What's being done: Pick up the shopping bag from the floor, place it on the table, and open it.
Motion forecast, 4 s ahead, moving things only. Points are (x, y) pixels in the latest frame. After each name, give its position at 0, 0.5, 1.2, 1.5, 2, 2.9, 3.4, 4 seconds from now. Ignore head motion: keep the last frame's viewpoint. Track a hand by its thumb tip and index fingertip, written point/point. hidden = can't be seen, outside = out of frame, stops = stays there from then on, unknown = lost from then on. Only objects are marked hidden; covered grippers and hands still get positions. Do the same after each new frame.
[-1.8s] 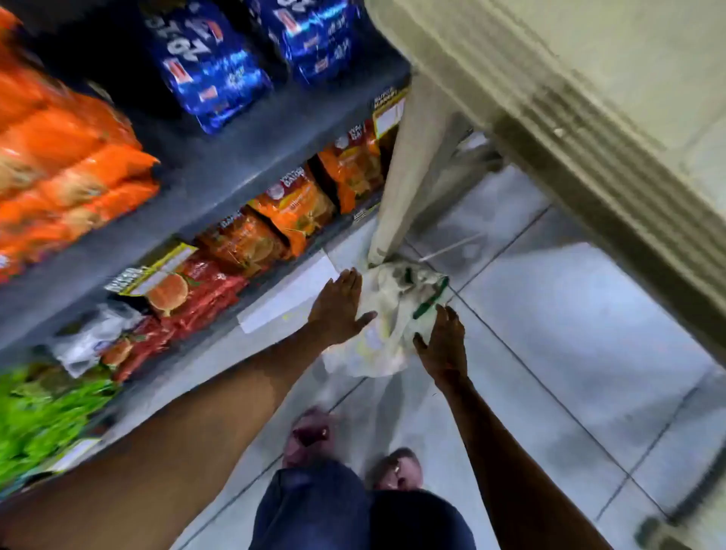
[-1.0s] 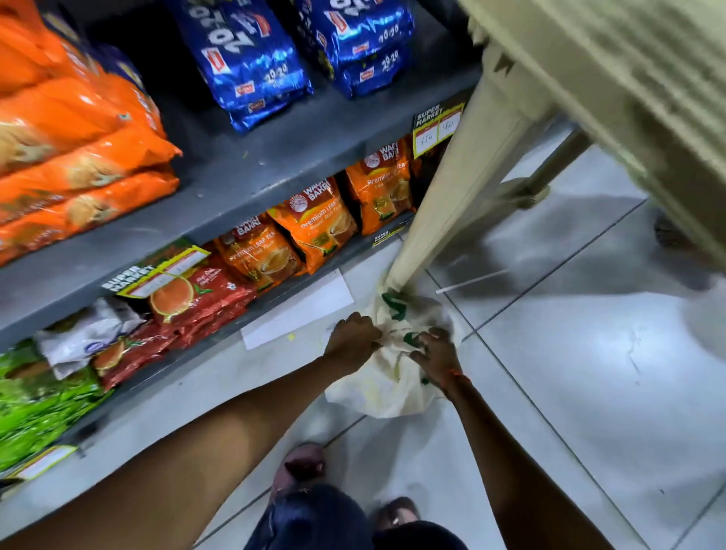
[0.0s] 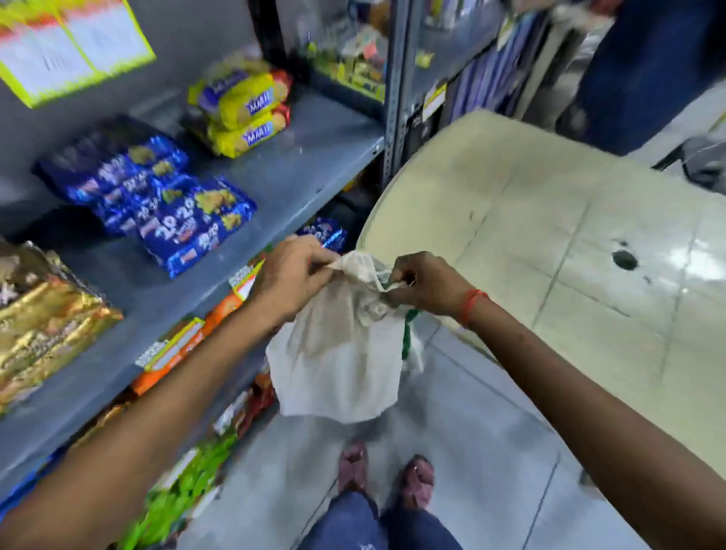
white cloth shopping bag with green handles: (343, 346) (402, 149) (450, 199) (453, 199) (448, 202) (445, 207) stops
left hand: (340, 266)/(343, 267) outside (426, 201)/(427, 198) (453, 199)/(436, 184) (449, 191)/(452, 180) (411, 186)/(405, 182) (434, 184)/(436, 174) (443, 187)/(432, 176)
right hand: (383, 296)/(393, 288) (476, 43)/(506, 33) (481, 202)/(480, 192) (491, 207)/(494, 198) (488, 207)/(485, 214) (525, 210)/(521, 215) (486, 207)/(485, 209) (491, 214)/(492, 207)

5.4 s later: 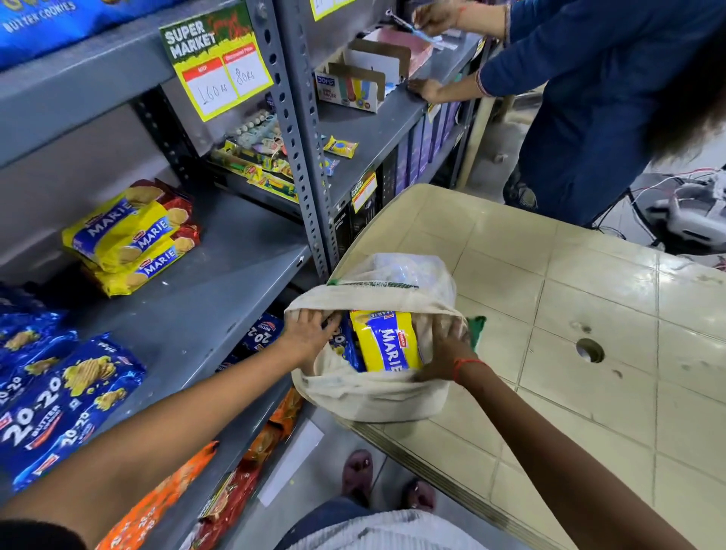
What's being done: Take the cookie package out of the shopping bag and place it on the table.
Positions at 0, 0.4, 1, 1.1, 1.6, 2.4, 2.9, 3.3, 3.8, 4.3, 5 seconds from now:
yellow Marie biscuit pack: (386, 342) (386, 342) (386, 342) (386, 342) (384, 347) (391, 356) (508, 315) (534, 348) stops
blue 20-20 cookie pack: (346, 344) (346, 344) (346, 344) (346, 344) (346, 344) (346, 344) (346, 344) (346, 344) (346, 344) (336, 340) (413, 328)
left hand: (313, 375)/(337, 308) (347, 302)/(368, 276) (337, 377)/(348, 301) (325, 391)/(332, 313) (363, 308)/(358, 271) (381, 347)/(369, 333) (483, 327)/(479, 284) (523, 352)/(527, 329) (361, 359)/(359, 344) (326, 370)/(309, 343) (407, 325)/(375, 312)
right hand: (409, 379)/(441, 313) (406, 319)/(413, 298) (389, 390)/(436, 332) (396, 413)/(442, 351) (393, 358)/(412, 341) (404, 359)/(412, 345) (516, 326)/(520, 321) (537, 356)/(541, 353) (379, 365)/(372, 369) (341, 356)/(350, 361) (440, 336)/(444, 326)

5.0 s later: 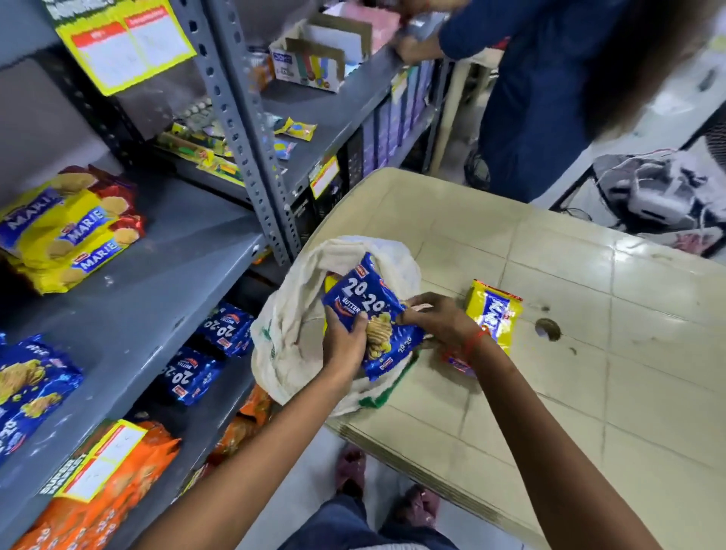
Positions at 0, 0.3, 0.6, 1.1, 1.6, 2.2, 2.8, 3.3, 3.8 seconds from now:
white cloth shopping bag with green handles: (323, 329) (323, 329) (323, 329) (323, 329) (323, 329) (323, 329) (323, 329) (323, 329) (337, 322)
blue 20-20 cookie pack: (372, 315) (460, 320) (565, 353) (562, 365) (554, 365) stops
yellow Marie biscuit pack: (349, 313) (349, 313) (349, 313) (349, 313) (351, 312) (374, 345) (625, 374) (647, 396) (646, 399)
left hand: (364, 313)/(333, 300) (458, 331)/(429, 290) (560, 368)/(537, 318) (522, 356)/(507, 320) (343, 313)/(333, 310) (373, 342)/(360, 355) (602, 383)/(591, 367) (632, 400)/(621, 381) (393, 313)/(390, 300)
right hand: (396, 323)/(401, 312) (480, 339)/(480, 325) (570, 376)/(582, 354) (522, 350)/(541, 328) (367, 327)/(369, 321) (383, 322)/(403, 325) (652, 405)/(633, 395) (659, 409)/(681, 406) (401, 310)/(392, 305)

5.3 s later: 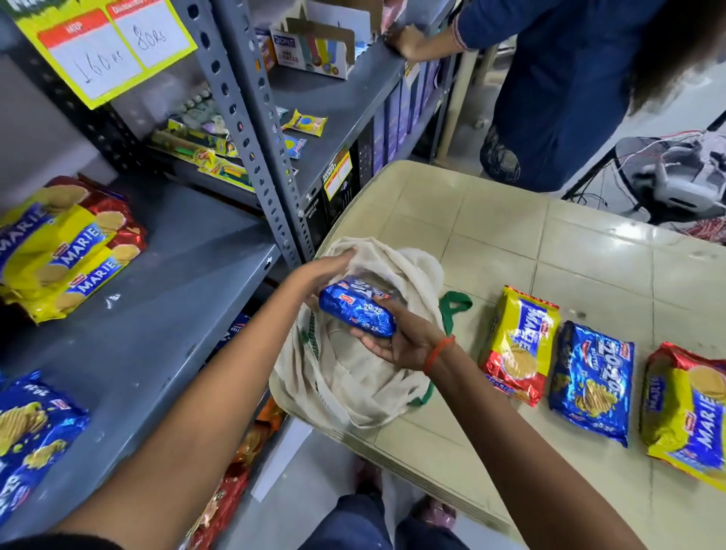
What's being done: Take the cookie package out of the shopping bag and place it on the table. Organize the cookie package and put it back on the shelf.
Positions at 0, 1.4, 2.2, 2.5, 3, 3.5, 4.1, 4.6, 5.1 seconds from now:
yellow Marie biscuit pack: (692, 414) (692, 414) (692, 414) (690, 410) (707, 341) (539, 341) stops
blue 20-20 cookie pack: (358, 306) (589, 497) (647, 386) (648, 388) (648, 388) (648, 388) (634, 381) (628, 408) (678, 392)
left hand: (360, 254)/(350, 279) (574, 487)/(579, 459) (629, 379)/(613, 342) (682, 428)/(667, 406) (697, 358)/(696, 334) (526, 345)/(527, 329) (645, 415)/(628, 453) (631, 408)/(599, 420) (656, 387)/(642, 400)
right hand: (373, 302)/(364, 316) (578, 477)/(584, 469) (670, 386)/(685, 369) (694, 417)/(715, 429) (697, 356)/(704, 349) (544, 356)/(553, 342) (622, 326)/(639, 319) (631, 349)/(636, 376) (697, 300)/(697, 339)

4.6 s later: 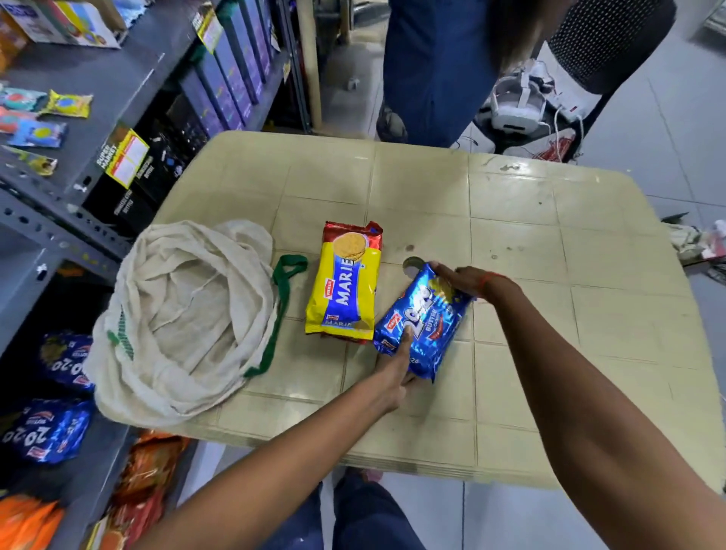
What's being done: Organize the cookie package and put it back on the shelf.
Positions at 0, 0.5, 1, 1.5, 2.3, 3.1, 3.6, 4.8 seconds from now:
yellow Marie biscuit pack: (345, 280) (345, 280) (345, 280) (345, 280) (345, 280) (345, 280) (342, 284) (8, 313)
blue 20-20 cookie pack: (424, 320) (388, 288) outside outside outside outside stops
left hand: (418, 319)/(415, 337) (368, 293)/(382, 309) outside outside outside (175, 338)/(148, 366) (338, 293)/(345, 312) outside
right hand: (429, 267)/(450, 290) (403, 205)/(434, 242) outside/(50, 291) outside outside (147, 246)/(181, 255) (334, 244)/(359, 247) (3, 240)/(70, 260)

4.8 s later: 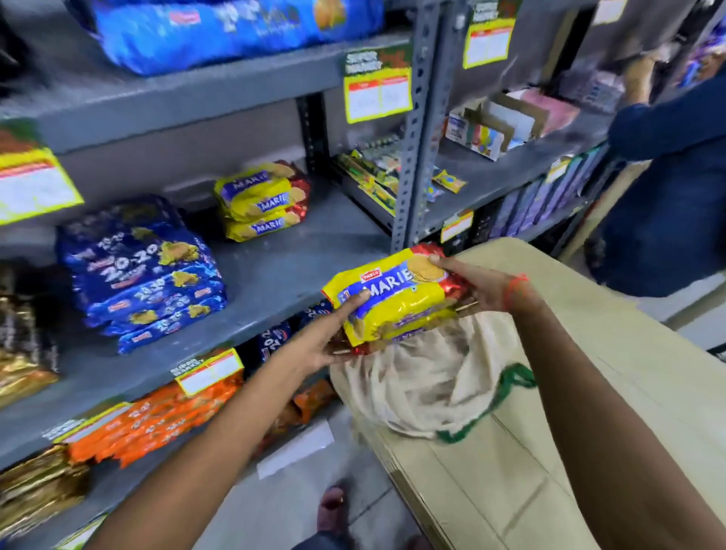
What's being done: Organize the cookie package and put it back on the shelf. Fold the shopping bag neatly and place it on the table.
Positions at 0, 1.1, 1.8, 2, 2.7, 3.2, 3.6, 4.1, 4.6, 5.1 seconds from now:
white cloth shopping bag with green handles: (431, 380) (431, 380) (431, 380) (431, 380) (423, 355) (432, 362) (425, 359) (426, 360) (417, 350) (424, 326)
yellow Marie biscuit pack: (406, 329) (302, 257) (299, 258) stops
yellow Marie biscuit pack: (391, 290) (287, 222) (279, 225) stops
left hand: (362, 293)/(363, 310) (274, 207)/(271, 230) (261, 234)/(248, 270) (296, 277)/(292, 304) (382, 340)/(369, 332) (400, 372)/(384, 363) (404, 328)/(386, 329) (411, 373)/(384, 355) (357, 337)/(349, 347) (348, 282)/(348, 279)
right hand: (422, 253)/(423, 278) (320, 201)/(337, 222) (325, 212)/(334, 232) (365, 261)/(369, 273) (480, 376)/(486, 378) (500, 370)/(518, 368) (483, 365)/(500, 360) (476, 381)/(486, 378) (482, 327)/(487, 336) (554, 333)/(561, 325)

